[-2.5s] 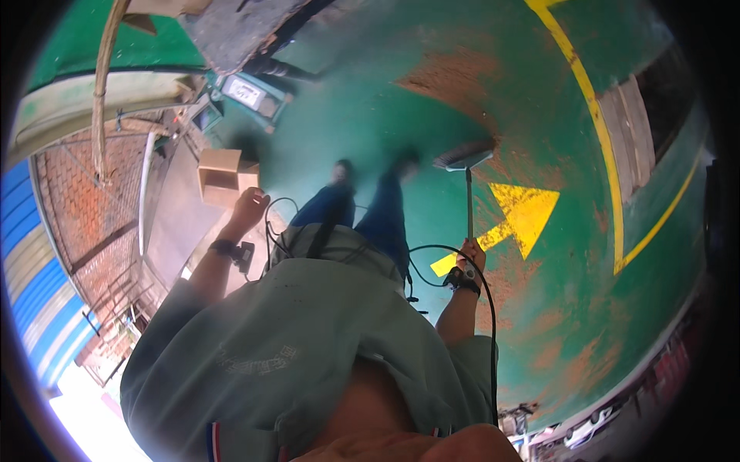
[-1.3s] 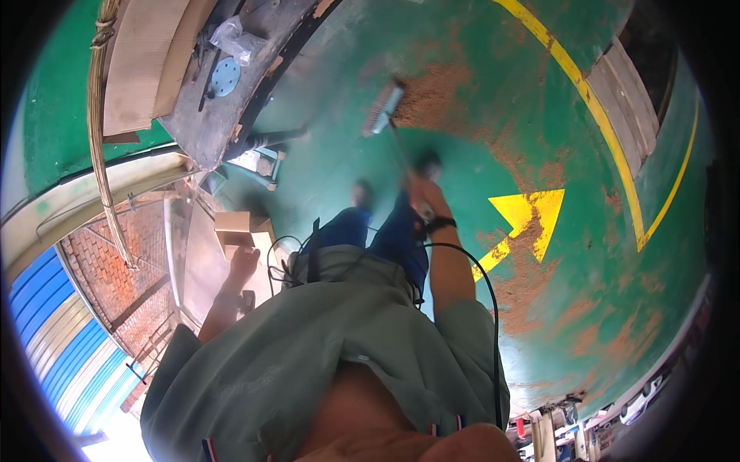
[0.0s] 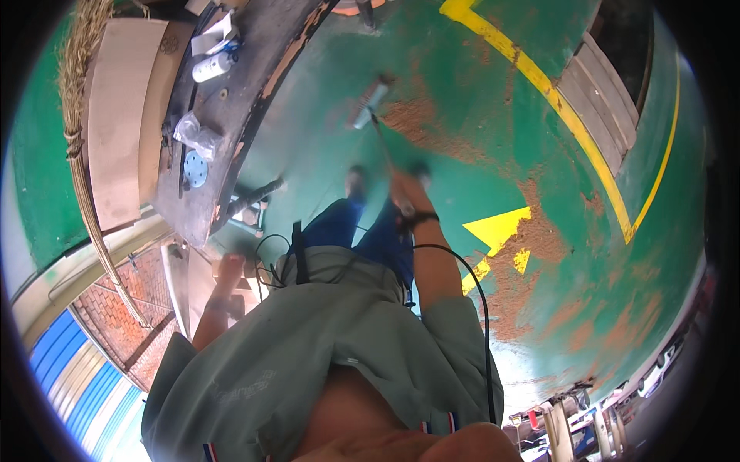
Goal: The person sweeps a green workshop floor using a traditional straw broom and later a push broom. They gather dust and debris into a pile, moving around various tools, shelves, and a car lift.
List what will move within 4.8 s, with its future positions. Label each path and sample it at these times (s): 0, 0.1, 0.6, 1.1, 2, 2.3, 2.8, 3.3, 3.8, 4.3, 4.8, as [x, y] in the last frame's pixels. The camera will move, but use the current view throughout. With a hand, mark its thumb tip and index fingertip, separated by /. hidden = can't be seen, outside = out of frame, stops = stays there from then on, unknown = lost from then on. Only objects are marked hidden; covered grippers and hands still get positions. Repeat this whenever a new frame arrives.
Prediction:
light blue push broom with metal handle: [373, 114] [415, 128] [564, 285] [577, 243] [644, 99] [635, 38] hidden hidden hidden hidden hidden
left hand: [241, 257]/[237, 258] [256, 257]/[249, 259] [296, 195]/[287, 190] [338, 134]/[329, 140] outside outside outside outside unknown
right hand: [395, 175]/[394, 188] [436, 200]/[431, 210] [532, 279]/[526, 281] [543, 260]/[541, 264] [623, 118]/[622, 123] [631, 63]/[632, 65] [637, 19]/[637, 20] unknown

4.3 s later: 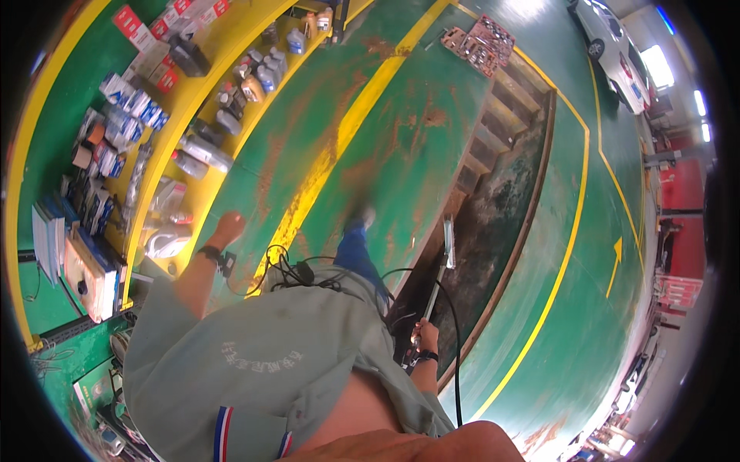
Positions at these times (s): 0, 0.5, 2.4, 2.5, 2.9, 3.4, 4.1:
light blue push broom with metal handle: [445, 256] [482, 117] [375, 15] [372, 18] [316, 87] [364, 27] [413, 9]
left hand: [243, 219]/[240, 223] [276, 207]/[272, 210] [417, 175]/[416, 184] [420, 181]/[419, 189] [416, 177]/[414, 184] [369, 155]/[369, 165] [317, 25]/[311, 27]
right hand: [424, 319]/[420, 324] [484, 171]/[485, 176] [396, 40]/[399, 39] [391, 47]/[393, 45] [384, 88]/[388, 87] [423, 41]/[428, 41] [419, 33]/[419, 38]

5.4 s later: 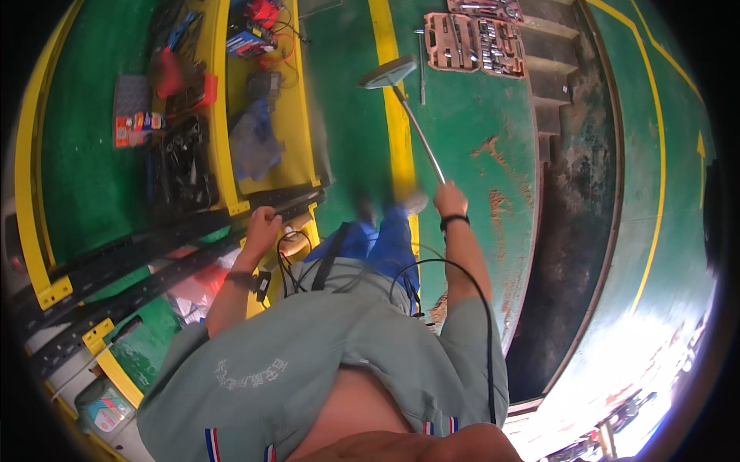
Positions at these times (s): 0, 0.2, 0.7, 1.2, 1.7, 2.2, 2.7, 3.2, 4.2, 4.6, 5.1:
light blue push broom with metal handle: [395, 88] [406, 123] [495, 229] [484, 109] [490, 269] [523, 87] [542, 198] [499, 328] [419, 276] [444, 374] [453, 270]
left hand: [279, 219]/[273, 214] [285, 214]/[278, 208] [349, 159]/[343, 151] [362, 94]/[358, 87] [413, 69]/[408, 66] [370, 54]/[363, 50] [441, 88]/[436, 80] [543, 118]/[540, 109] [608, 190]/[612, 188] [595, 222]/[600, 219] [598, 219]/[602, 215]
right hand: [442, 194]/[445, 195] [453, 217]/[456, 219] [473, 335]/[474, 342] [482, 220]/[481, 223] [449, 341]/[446, 346] [520, 194]/[519, 200] [512, 295]/[511, 300] [412, 332]/[399, 335] [403, 203]/[395, 189] [419, 325]/[415, 313] [405, 206]/[393, 196]

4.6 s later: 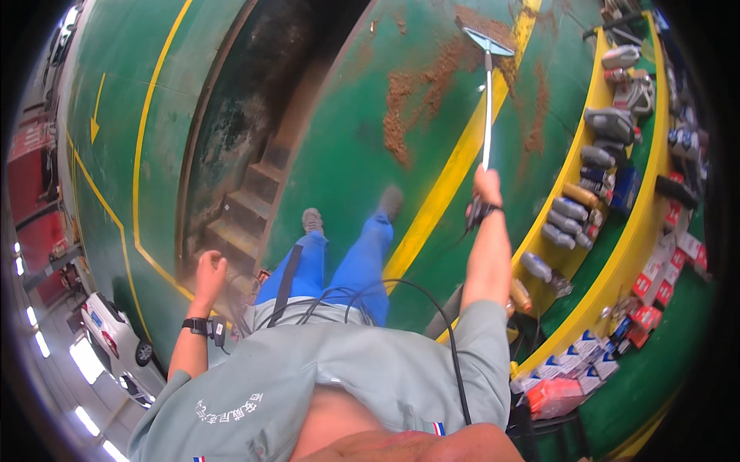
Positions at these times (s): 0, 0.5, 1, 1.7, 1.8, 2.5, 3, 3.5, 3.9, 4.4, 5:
light blue push broom with metal handle: [488, 57] [406, 187] [409, 66] [315, 80] [322, 42] [471, 173] [528, 211] [545, 108] [521, 5] [460, 71] outside
left hand: [223, 262]/[217, 256] [217, 233]/[213, 229] [186, 206]/[183, 204] [190, 237]/[187, 237] [189, 237]/[187, 236] [209, 160]/[207, 161] [286, 113]/[279, 112] [275, 145]/[266, 149] [275, 59]/[268, 64] [244, 39]/[239, 44] [240, 46]/[233, 53]
right hand: [479, 168]/[474, 181] [401, 323]/[404, 332] [394, 158]/[390, 175] [299, 173]/[298, 192] [311, 122]/[309, 134] [418, 280]/[413, 294] [529, 275]/[529, 278] [587, 151]/[586, 156] [535, 111]/[535, 125] [444, 169]/[443, 184] [517, 37]/[514, 47]

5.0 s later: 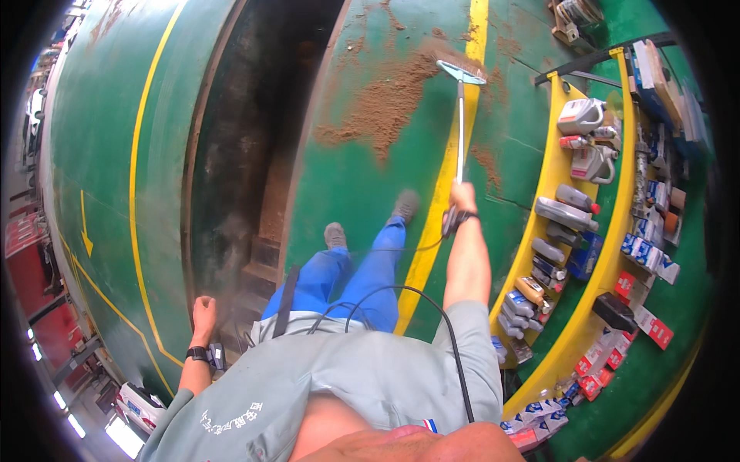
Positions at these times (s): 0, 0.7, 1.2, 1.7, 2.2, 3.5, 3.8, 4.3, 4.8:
light blue push broom with metal handle: [461, 85] [494, 173] [502, 83] [507, 202] [516, 75] [385, 70] [322, 150] [296, 149] outside
left hand: [214, 302]/[210, 302] [258, 264]/[252, 264] [261, 248]/[256, 248] [268, 263]/[262, 265] [268, 255]/[264, 258] [224, 326]/[221, 325] [237, 337]/[235, 338] [230, 338]/[230, 339] [224, 272]/[223, 275]
right hand: [449, 182]/[447, 193] [470, 269]/[465, 280] [493, 203]/[490, 215] [468, 293]/[462, 306] [510, 148]/[508, 160] [391, 152]/[392, 169] [339, 262]/[342, 279] [275, 238]/[273, 250] [374, 34]/[375, 39]

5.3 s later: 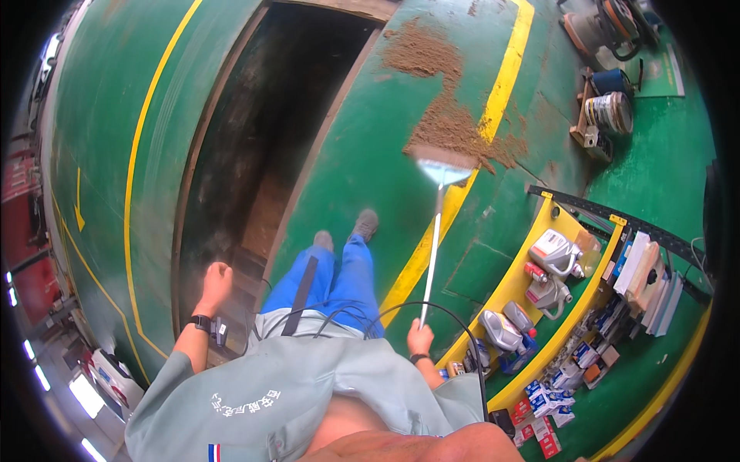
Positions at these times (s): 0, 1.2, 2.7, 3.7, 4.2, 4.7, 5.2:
light blue push broom with metal handle: [442, 186] [462, 197] [582, 106] [546, 169] [582, 57] [603, 155] [583, 45]
left hand: [228, 270]/[224, 268] [292, 87]/[285, 87] [465, 25]/[454, 25] [463, 37]/[450, 35] [472, 25]/[460, 24] [421, 36]/[407, 40] [439, 49]/[425, 52]
right hand: [417, 318]/[416, 328] [397, 288]/[388, 301] [562, 180]/[556, 188] [512, 179]/[514, 183] [570, 120]/[569, 127] [580, 151]/[584, 154] [585, 97]/[589, 103]

